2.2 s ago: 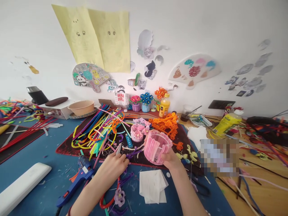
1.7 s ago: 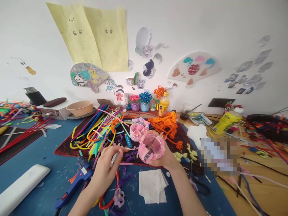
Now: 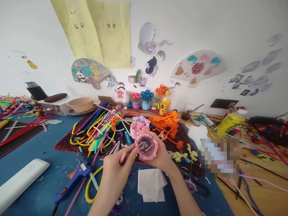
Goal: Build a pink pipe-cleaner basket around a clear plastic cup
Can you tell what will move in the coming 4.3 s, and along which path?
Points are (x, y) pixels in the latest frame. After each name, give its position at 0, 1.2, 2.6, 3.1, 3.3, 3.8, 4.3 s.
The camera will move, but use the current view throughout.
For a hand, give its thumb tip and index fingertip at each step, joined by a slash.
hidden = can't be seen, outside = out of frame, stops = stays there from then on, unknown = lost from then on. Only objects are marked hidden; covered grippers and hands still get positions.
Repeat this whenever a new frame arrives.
pink pipe-cleaner basket around a clear cup: (147, 146) (146, 148) (150, 161) (151, 165) (152, 165) (151, 168) (150, 160)
short pink pipe cleaners: (123, 158) (114, 155) (118, 158) (119, 159) (121, 158) (122, 156) (115, 155)
left hand: (137, 150)/(136, 148) (131, 147)/(131, 147) (144, 152)/(139, 149) (142, 156)/(139, 155) (144, 157)/(138, 157) (141, 157)/(136, 161) (136, 150)/(136, 142)
right hand: (137, 161)/(142, 134) (144, 166)/(146, 133) (162, 181)/(143, 145) (161, 162)/(146, 150) (161, 168)/(147, 151) (163, 199)/(146, 154) unknown

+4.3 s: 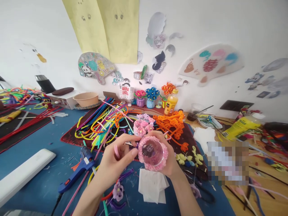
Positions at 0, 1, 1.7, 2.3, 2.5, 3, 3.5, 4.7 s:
pink pipe-cleaner basket around a clear cup: (153, 161) (150, 148) (151, 148) (149, 150) (149, 151) (148, 152) (150, 153) (152, 153)
short pink pipe cleaners: (117, 152) (129, 161) (131, 164) (134, 157) (136, 159) (133, 159) (144, 169) (119, 146)
left hand: (139, 149)/(140, 141) (146, 160)/(143, 139) (146, 159)/(143, 140) (138, 145)/(140, 141) (138, 145)/(141, 142) (138, 147)/(141, 141) (135, 153)/(143, 143) (146, 151)/(139, 153)

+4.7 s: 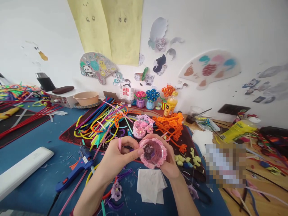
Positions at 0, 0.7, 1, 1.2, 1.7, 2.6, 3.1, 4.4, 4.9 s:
pink pipe-cleaner basket around a clear cup: (152, 152) (156, 158) (156, 160) (157, 163) (157, 167) (155, 168) (152, 159) (150, 150) (152, 155)
short pink pipe cleaners: (120, 145) (123, 148) (123, 149) (125, 151) (126, 152) (126, 152) (147, 171) (120, 154) (123, 152)
left hand: (146, 151)/(140, 152) (148, 160)/(142, 159) (148, 158)/(143, 161) (149, 162)/(144, 165) (148, 164)/(141, 170) (147, 155)/(138, 168) (142, 158)/(146, 162) (142, 154)/(135, 157) (146, 159)/(137, 157)
right hand: (157, 163)/(149, 139) (164, 168)/(149, 143) (166, 173)/(148, 147) (166, 174)/(147, 151) (168, 176)/(146, 155) (164, 178)/(145, 155) (148, 167)/(142, 146) (142, 164)/(149, 135) (147, 169)/(147, 142)

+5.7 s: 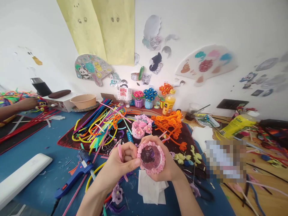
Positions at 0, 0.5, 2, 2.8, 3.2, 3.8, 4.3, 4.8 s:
pink pipe-cleaner basket around a clear cup: (151, 158) (151, 159) (149, 138) (143, 156) stops
short pink pipe cleaners: (121, 154) (121, 153) (117, 140) (117, 178) (137, 194) (132, 198) (139, 192) (139, 193)
left hand: (145, 161)/(137, 161) (144, 157)/(136, 160) (130, 135)/(131, 133) (112, 165)/(117, 172) (128, 203)/(129, 189) (128, 211)/outside (137, 202)/outside (135, 202)/outside
right hand: (147, 173)/(144, 146) (146, 174)/(144, 146) (151, 138)/(152, 131) (149, 168)/(150, 144) (161, 201)/(155, 191) (138, 191)/(139, 194) (136, 191)/(130, 188) (139, 191)/(132, 193)

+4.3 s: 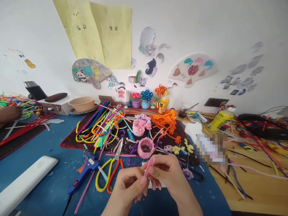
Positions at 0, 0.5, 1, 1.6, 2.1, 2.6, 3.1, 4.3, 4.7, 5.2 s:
short pink pipe cleaners: (148, 170) (148, 170) (148, 163) (150, 170) (154, 170) (154, 165) (150, 165) (150, 172) (148, 168) (148, 163)
left hand: (148, 175)/(144, 196) (147, 175)/(140, 195) (142, 175)/(148, 161) (138, 182)/(145, 169) (139, 181)/(148, 170) (137, 176)/(148, 166) (143, 167)/(144, 167) (142, 171)/(149, 172) (145, 168)/(149, 173) (145, 168)/(149, 166)
right hand: (147, 167)/(140, 169) (149, 166)/(142, 172) (149, 155)/(149, 166) (155, 163)/(154, 166) (159, 164)/(160, 166) (159, 159)/(159, 165) (156, 162)/(157, 169) (148, 172)/(148, 181) (149, 169)/(147, 176) (151, 166)/(146, 170)

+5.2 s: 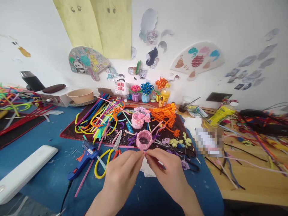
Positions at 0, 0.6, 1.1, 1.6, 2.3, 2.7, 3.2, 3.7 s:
short pink pipe cleaners: (144, 154) (147, 155) (145, 158) (144, 169) (145, 156) (132, 159) stops
left hand: (141, 158)/(145, 157) (147, 156)/(147, 160) (144, 157)/(145, 157) (139, 170)/(142, 170) (115, 159)/(116, 156) (108, 163)/(106, 154) (131, 164)/(132, 163) (133, 163)/(133, 162)
right hand: (147, 157)/(142, 160) (149, 158)/(146, 164) (145, 160)/(141, 163) (145, 162)/(146, 167) (150, 154)/(150, 155) (141, 151)/(142, 157) (140, 159)/(139, 158) (141, 164)/(141, 163)

